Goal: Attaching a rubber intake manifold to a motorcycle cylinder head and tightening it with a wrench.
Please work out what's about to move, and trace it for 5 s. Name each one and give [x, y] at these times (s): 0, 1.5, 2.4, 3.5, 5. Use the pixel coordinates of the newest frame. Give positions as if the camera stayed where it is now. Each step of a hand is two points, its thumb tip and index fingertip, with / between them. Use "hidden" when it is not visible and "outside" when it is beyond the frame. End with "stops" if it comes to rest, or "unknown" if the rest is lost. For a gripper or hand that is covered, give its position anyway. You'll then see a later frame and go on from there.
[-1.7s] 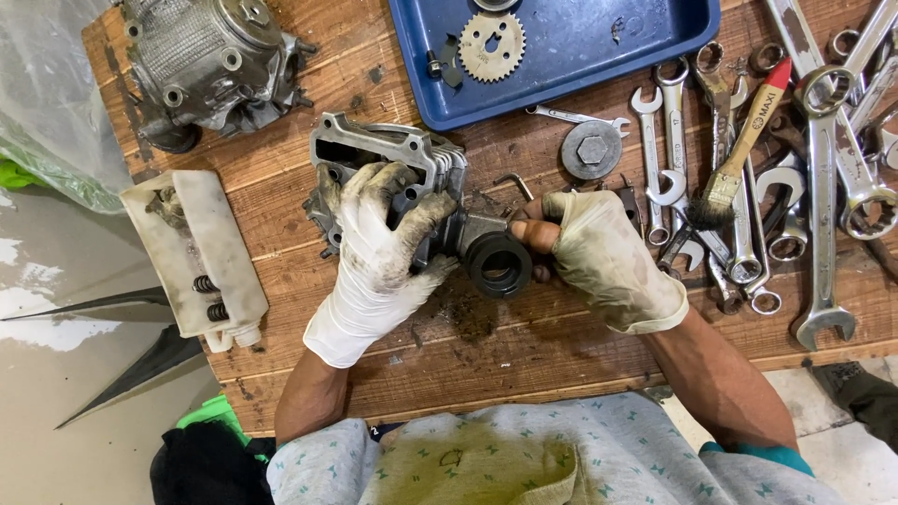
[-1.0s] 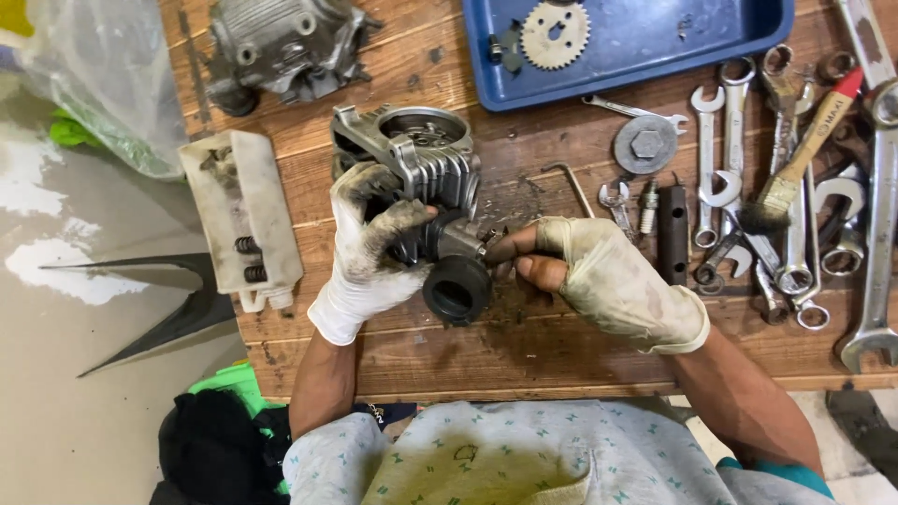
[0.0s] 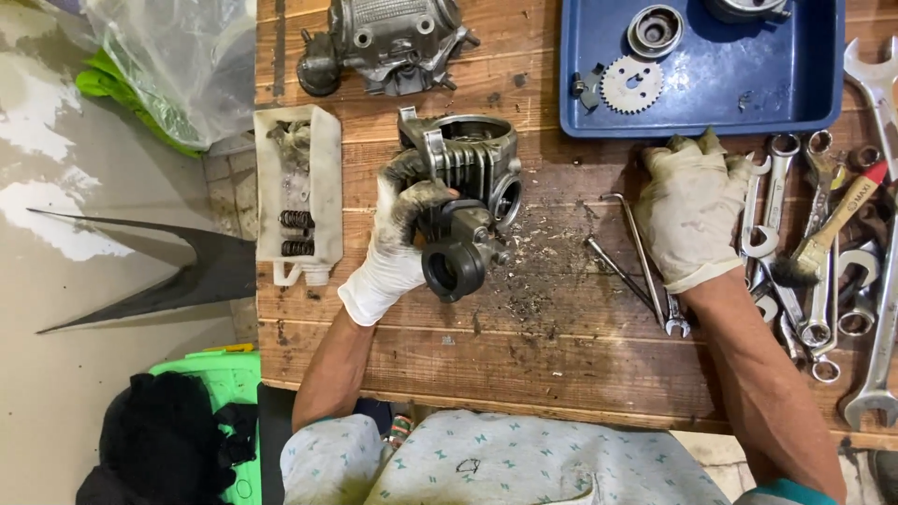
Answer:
small silver combination wrench: hidden [545, 171] [517, 177] [532, 175] [517, 175]
left hand: [478, 247]/[440, 187] [505, 265]/[478, 197] stops
right hand: [660, 186]/[650, 160] [553, 159]/[549, 128] [515, 159]/[529, 149] [533, 156]/[537, 143] [514, 156]/[523, 138]

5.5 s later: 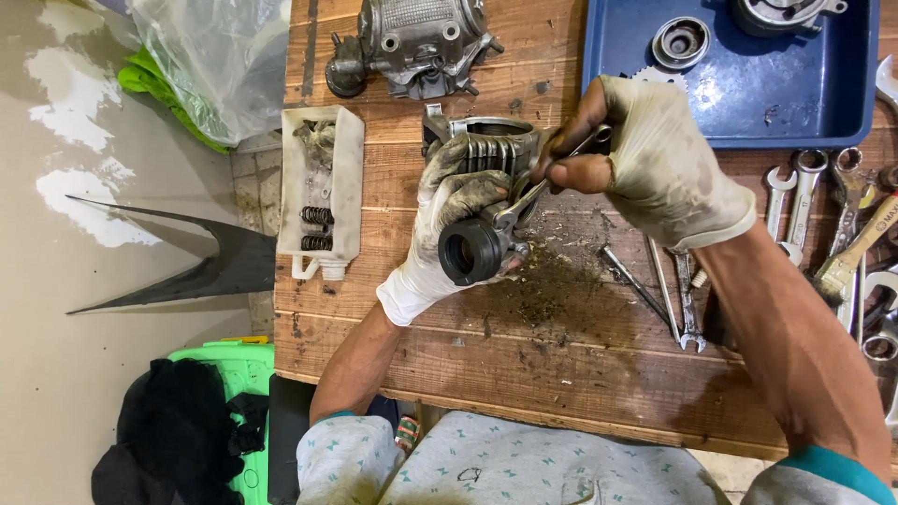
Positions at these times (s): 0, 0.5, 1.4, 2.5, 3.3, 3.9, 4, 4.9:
small silver combination wrench: [547, 180] [537, 184] [542, 200] [559, 225] [557, 243] [600, 228] [618, 215] [637, 219]
left hand: [523, 257]/[500, 193] [526, 250]/[500, 193] [527, 250]/[500, 192] [503, 200]/[499, 184] [517, 204]/[506, 181] [526, 244]/[505, 175] [521, 223]/[505, 169] [471, 179]/[478, 138]
right hand: [546, 179]/[568, 153] [540, 184]/[546, 155] [558, 178]/[553, 177] [572, 217]/[570, 202] [568, 242]/[571, 240] [618, 219]/[609, 222] [632, 215]/[635, 210] [459, 250]/[472, 174]

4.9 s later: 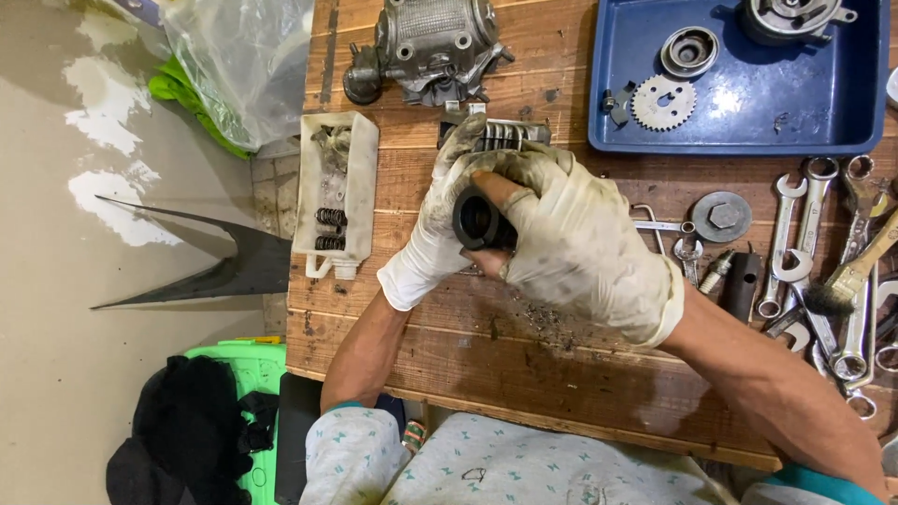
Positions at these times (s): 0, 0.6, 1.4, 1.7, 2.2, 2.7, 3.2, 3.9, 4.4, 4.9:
metal cylinder head with rubber intake manifold: [488, 166] [520, 185] [537, 204] [534, 204] [515, 209] [501, 229] [495, 242] [512, 281] [514, 289] [514, 288]
left hand: [481, 179]/[488, 141] [546, 251]/[479, 139] [499, 152]/[492, 117] [499, 149]/[490, 114] [469, 166]/[458, 135] [444, 229]/[429, 200] [433, 266]/[423, 238] [472, 322]/[459, 303] [478, 332]/[464, 316] [481, 339]/[471, 326]
right hand: [467, 246]/[480, 172] [540, 264]/[562, 190] [591, 314]/[600, 261] [570, 321]/[610, 251] [577, 300]/[614, 248] [579, 336]/[598, 294] [578, 354]/[588, 322] [581, 364]/[626, 338] [584, 355]/[618, 324] [589, 350]/[622, 316]

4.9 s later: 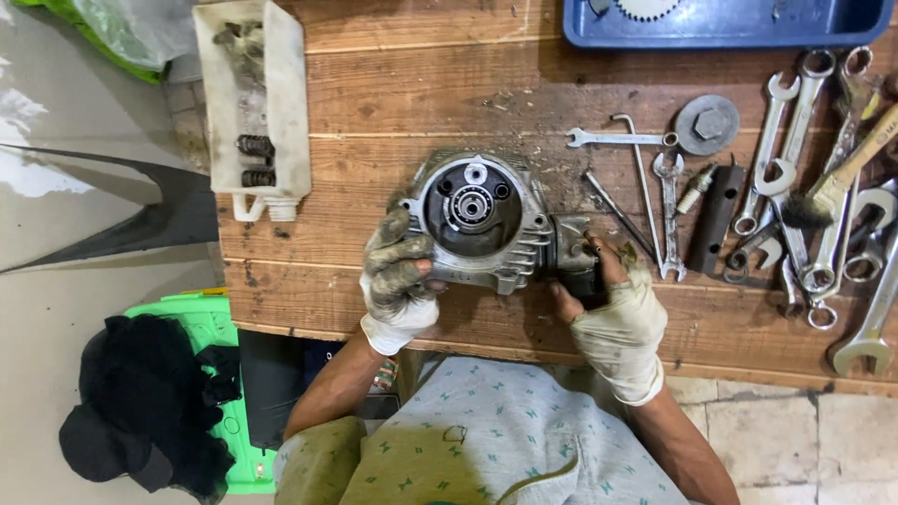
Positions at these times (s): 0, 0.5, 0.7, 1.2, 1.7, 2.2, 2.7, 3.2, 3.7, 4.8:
metal cylinder head with rubber intake manifold: [480, 222] [475, 206] [477, 204] [473, 206] [477, 197] [487, 157] [491, 151] [503, 152] stops
left hand: [445, 283]/[432, 268] [452, 271]/[438, 255] [455, 270]/[423, 248] [468, 276]/[389, 178] [481, 266]/[411, 141] [502, 261]/[445, 114] [475, 263]/[410, 109] [477, 140]/[481, 107] [489, 133]/[485, 105] [488, 140]/[492, 115]
right hand: [560, 284]/[596, 245] [570, 252]/[598, 201] [571, 251]/[598, 202] [564, 257]/[611, 191] [570, 240]/[598, 181] [598, 198]/[617, 125] [602, 188]/[631, 111] [600, 189]/[634, 111] [602, 198]/[630, 128] [602, 195]/[632, 120]

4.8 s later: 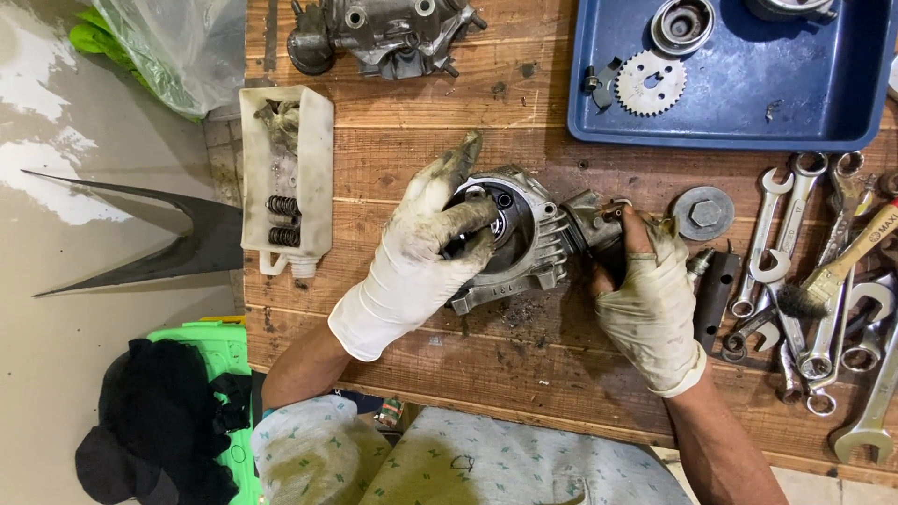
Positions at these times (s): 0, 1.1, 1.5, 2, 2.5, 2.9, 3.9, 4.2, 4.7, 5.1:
metal cylinder head with rubber intake manifold: [511, 236] [507, 234] [508, 235] [508, 236] [507, 236] [493, 229] [492, 257] [506, 255] [515, 237] [515, 238]
left hand: [490, 232]/[493, 213] [502, 242]/[495, 189] [499, 235]/[495, 176] [490, 225]/[490, 198] [498, 228]/[499, 200] [490, 298]/[479, 207] [469, 225]/[511, 151] [529, 196]/[548, 139] [510, 224]/[514, 136] [489, 246]/[489, 160]
right hand: [602, 270]/[628, 207] [602, 270]/[626, 208] [601, 267]/[627, 205] [601, 268]/[625, 207] [602, 268]/[625, 207] [601, 269]/[631, 202] [556, 343]/[583, 311] [536, 365]/[583, 324] [538, 377]/[572, 320] [634, 283]/[624, 287]

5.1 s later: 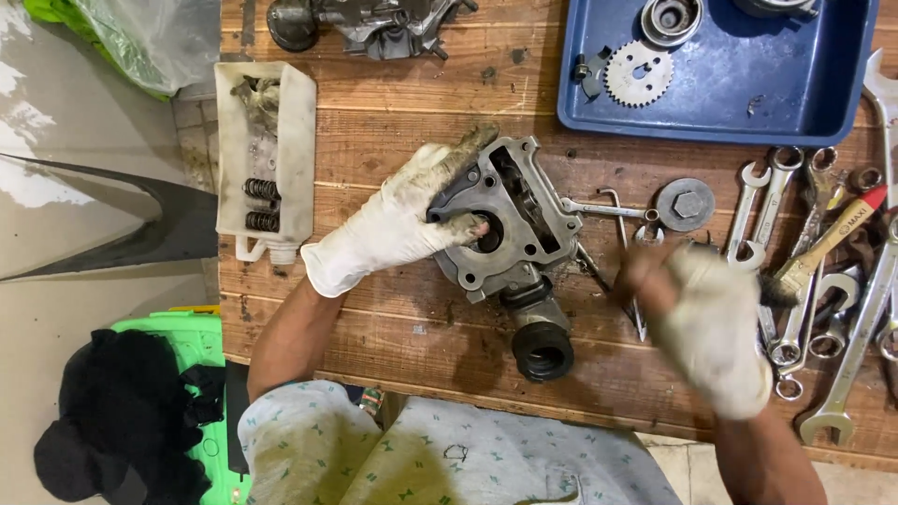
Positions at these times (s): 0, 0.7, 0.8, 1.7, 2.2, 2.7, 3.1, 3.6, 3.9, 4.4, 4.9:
left hand: [482, 229]/[483, 141] [486, 241]/[480, 144] [493, 241]/[487, 138] [506, 237]/[493, 132] [491, 246]/[481, 140] [500, 230]/[490, 134] [503, 224]/[492, 136] [501, 226]/[490, 139] [503, 226]/[488, 137] [508, 240]/[492, 135] [510, 239]/[494, 134]
right hand: [624, 268]/[614, 272] [541, 203]/[531, 182] [537, 202]/[530, 180] [541, 204]/[534, 182] [538, 202]/[535, 184] [545, 199]/[539, 172] [543, 202]/[538, 174] [539, 212]/[536, 182] [539, 194]/[537, 188] [540, 224]/[537, 180] [534, 215]/[532, 180]

